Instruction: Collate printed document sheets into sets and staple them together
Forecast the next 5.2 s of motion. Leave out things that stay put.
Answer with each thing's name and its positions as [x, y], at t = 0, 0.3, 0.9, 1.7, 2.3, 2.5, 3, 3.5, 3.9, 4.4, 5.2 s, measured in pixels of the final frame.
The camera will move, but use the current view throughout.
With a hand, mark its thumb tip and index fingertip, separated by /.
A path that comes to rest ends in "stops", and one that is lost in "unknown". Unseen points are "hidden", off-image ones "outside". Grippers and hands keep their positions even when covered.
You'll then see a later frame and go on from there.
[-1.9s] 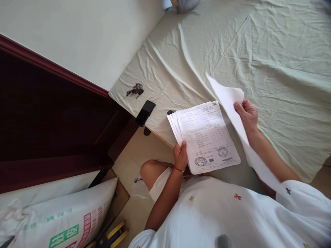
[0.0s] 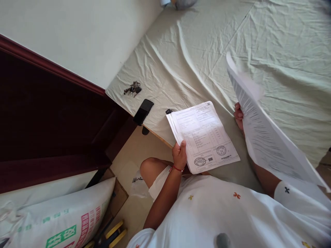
stack of printed documents: [205, 138] [198, 140] [205, 140] [197, 144] [202, 138] [187, 138] [195, 142] [198, 141] [201, 140] [197, 141] [195, 136]
white sheets with blank top page: hidden [225, 131] [209, 135] [220, 117] [238, 115] [218, 126] [211, 127] [209, 129] [207, 131] [207, 131] [229, 117]
left hand: [184, 140]/[186, 138] [185, 140]/[187, 138] [191, 143]/[188, 140] [182, 141]/[186, 137] stops

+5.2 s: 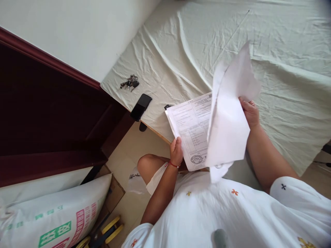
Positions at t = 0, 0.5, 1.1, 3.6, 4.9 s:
stack of printed documents: [194, 132] [201, 134] [197, 142] [199, 133] [201, 131]
white sheets with blank top page: [229, 114] [244, 114] [208, 122] hidden [203, 130]
left hand: [179, 137]/[185, 137] [178, 136]/[185, 137] [179, 138]/[182, 145] [183, 137]/[186, 135] [184, 138]/[187, 138]
right hand: [237, 98]/[237, 99] [237, 98]/[236, 99] [224, 105]/[224, 106] unknown

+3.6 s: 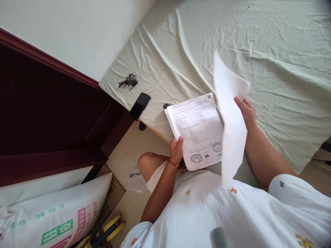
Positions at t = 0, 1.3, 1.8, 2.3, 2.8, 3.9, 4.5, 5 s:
stack of printed documents: [198, 132] [200, 130] [199, 129] [199, 128] [199, 129] [191, 110] [189, 99] [167, 106]
left hand: [181, 136]/[185, 134] [183, 137]/[186, 137] [180, 137]/[183, 141] [182, 137]/[185, 138] [183, 136]/[184, 139] [177, 131]/[177, 130] [187, 128]/[180, 119] [176, 126]/[174, 120]

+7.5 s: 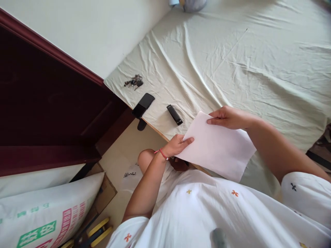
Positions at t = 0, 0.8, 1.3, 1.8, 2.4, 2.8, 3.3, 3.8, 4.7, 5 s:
stack of printed documents: [217, 146] [203, 131] [188, 121] [186, 122] [201, 126] [203, 124] [202, 126] [202, 126] [199, 138] [201, 137]
left hand: [195, 142]/[191, 147] [187, 133]/[189, 131] [175, 128]/[177, 124] [178, 125]/[179, 122] [186, 134]/[189, 133] [183, 139]/[185, 140] [183, 151]/[185, 156] [185, 160]/[183, 167] [175, 117]/[179, 120] [177, 118]/[178, 122]
right hand: [207, 125]/[212, 128] [210, 107]/[207, 109] [206, 128]/[204, 127] [205, 122]/[204, 118] [213, 113]/[212, 119] [217, 111]/[216, 115] [216, 114]/[214, 118] [216, 115]/[215, 119] [210, 119]/[208, 121] [210, 114]/[210, 115]

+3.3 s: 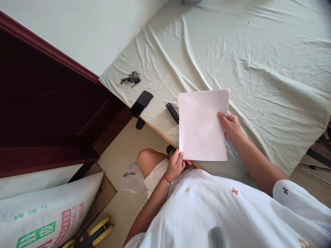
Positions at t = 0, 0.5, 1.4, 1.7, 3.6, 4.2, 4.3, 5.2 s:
stack of printed documents: [203, 125] [203, 125] [200, 137] [202, 136] [213, 132] [213, 132] [214, 132] [200, 124]
left hand: [184, 151]/[186, 155] [186, 160]/[183, 166] [175, 116]/[179, 119] [177, 116]/[178, 121] [174, 113]/[173, 123] [178, 114]/[173, 124] [178, 114]/[173, 124] [179, 132]/[184, 133]
right hand: [218, 112]/[216, 117] [218, 114]/[216, 118] [212, 118]/[209, 120] [212, 112]/[211, 114] [213, 110]/[216, 108] [212, 110]/[215, 112] [212, 110]/[215, 112] [215, 105]/[213, 108]

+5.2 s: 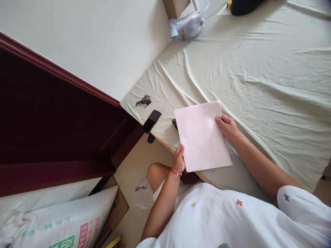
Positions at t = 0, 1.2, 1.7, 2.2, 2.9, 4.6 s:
stack of printed documents: [203, 136] [201, 133] [198, 135] [198, 135] [201, 135] [195, 137]
white sheets with blank top page: hidden [203, 132] [234, 102] [231, 112] [206, 134] hidden
right hand: [214, 119]/[214, 121] [214, 122]/[216, 127] [233, 109]/[232, 114] [227, 112]/[226, 115] [216, 122]/[217, 117] unknown

